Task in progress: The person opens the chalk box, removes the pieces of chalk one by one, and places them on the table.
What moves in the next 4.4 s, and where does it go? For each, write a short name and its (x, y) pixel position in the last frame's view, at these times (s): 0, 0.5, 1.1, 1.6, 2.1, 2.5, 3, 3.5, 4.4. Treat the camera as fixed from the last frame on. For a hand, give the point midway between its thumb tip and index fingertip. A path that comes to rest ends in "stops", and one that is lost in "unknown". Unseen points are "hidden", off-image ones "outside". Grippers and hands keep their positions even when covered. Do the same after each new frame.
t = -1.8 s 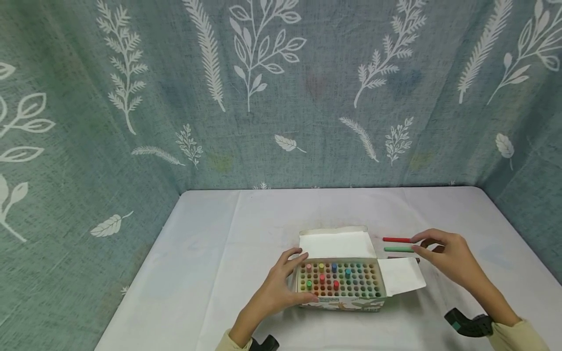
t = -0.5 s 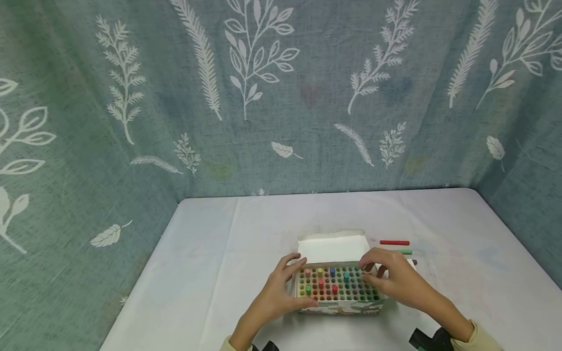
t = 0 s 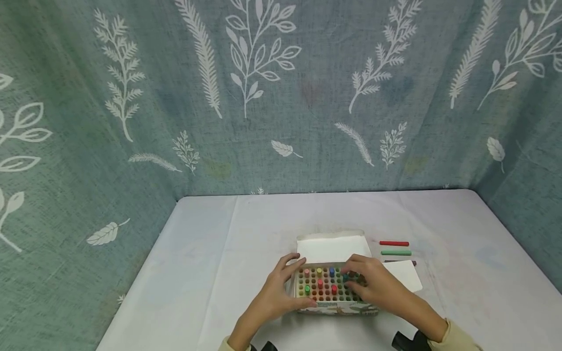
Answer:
teal chalk stick: (345, 278) (345, 277) (345, 277) (347, 273) (362, 258) (376, 250) (390, 245) (396, 248) (413, 263)
right hand: (332, 281) (331, 280) (330, 280) (337, 267) (358, 252) (374, 246) (390, 241) (396, 243) (406, 261)

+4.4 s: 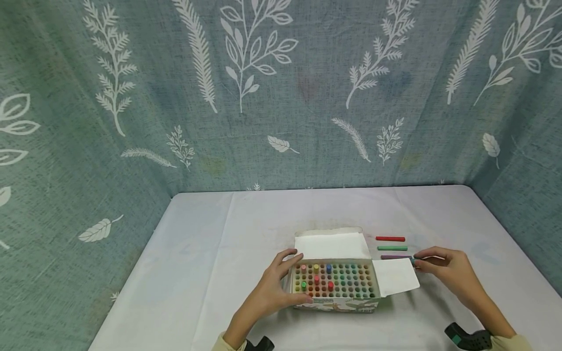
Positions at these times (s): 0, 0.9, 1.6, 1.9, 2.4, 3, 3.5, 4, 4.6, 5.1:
right hand: (402, 258) (403, 270) (400, 256) (390, 250) (361, 255) (332, 263) (310, 270) (305, 270) (307, 266) (323, 255)

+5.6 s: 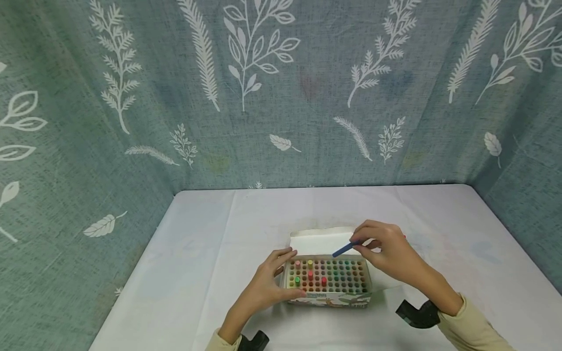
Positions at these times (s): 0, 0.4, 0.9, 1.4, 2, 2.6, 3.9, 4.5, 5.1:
blue chalk stick: (344, 250) (358, 247) (382, 246) (400, 248) (419, 250) (421, 260) (413, 277) stops
right hand: (342, 247) (359, 244) (384, 243) (405, 245) (426, 247) (425, 256) (406, 277) stops

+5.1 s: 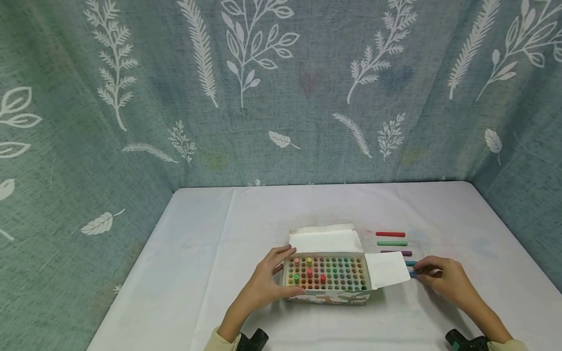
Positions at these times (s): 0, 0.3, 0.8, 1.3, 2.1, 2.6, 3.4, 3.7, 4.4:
red chalk stick: (323, 279) (323, 279) (323, 279) (323, 279) (323, 279) (323, 278) (324, 277) (328, 273) (340, 258)
right hand: (404, 273) (404, 271) (399, 254) (372, 258) (316, 276) (307, 282) (308, 277) (313, 273) (337, 252)

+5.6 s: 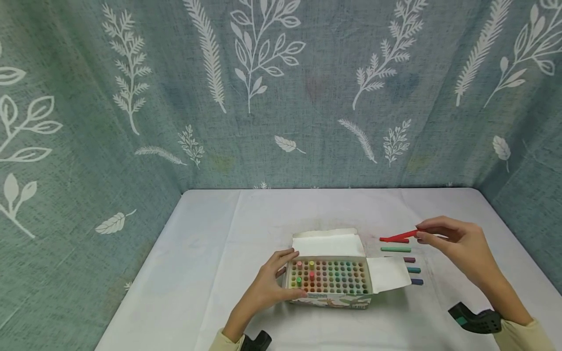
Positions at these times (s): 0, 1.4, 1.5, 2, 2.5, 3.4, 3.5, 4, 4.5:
red chalk stick: (402, 236) (431, 237) (433, 238) (433, 240) stops
right hand: (406, 231) (435, 234) (435, 234) (436, 238) (436, 238) (406, 228) (401, 229) (379, 235) (358, 247)

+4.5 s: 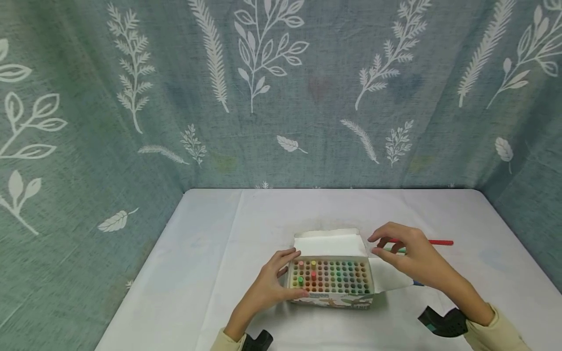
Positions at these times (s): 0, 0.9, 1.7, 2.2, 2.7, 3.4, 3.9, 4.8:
yellow chalk stick: (313, 264) (313, 264) (313, 264) (313, 264) (316, 261) (328, 249) (344, 242) (383, 234)
right hand: (360, 247) (316, 262) (299, 265) (299, 266) (302, 256) (322, 243) (342, 237) (385, 228)

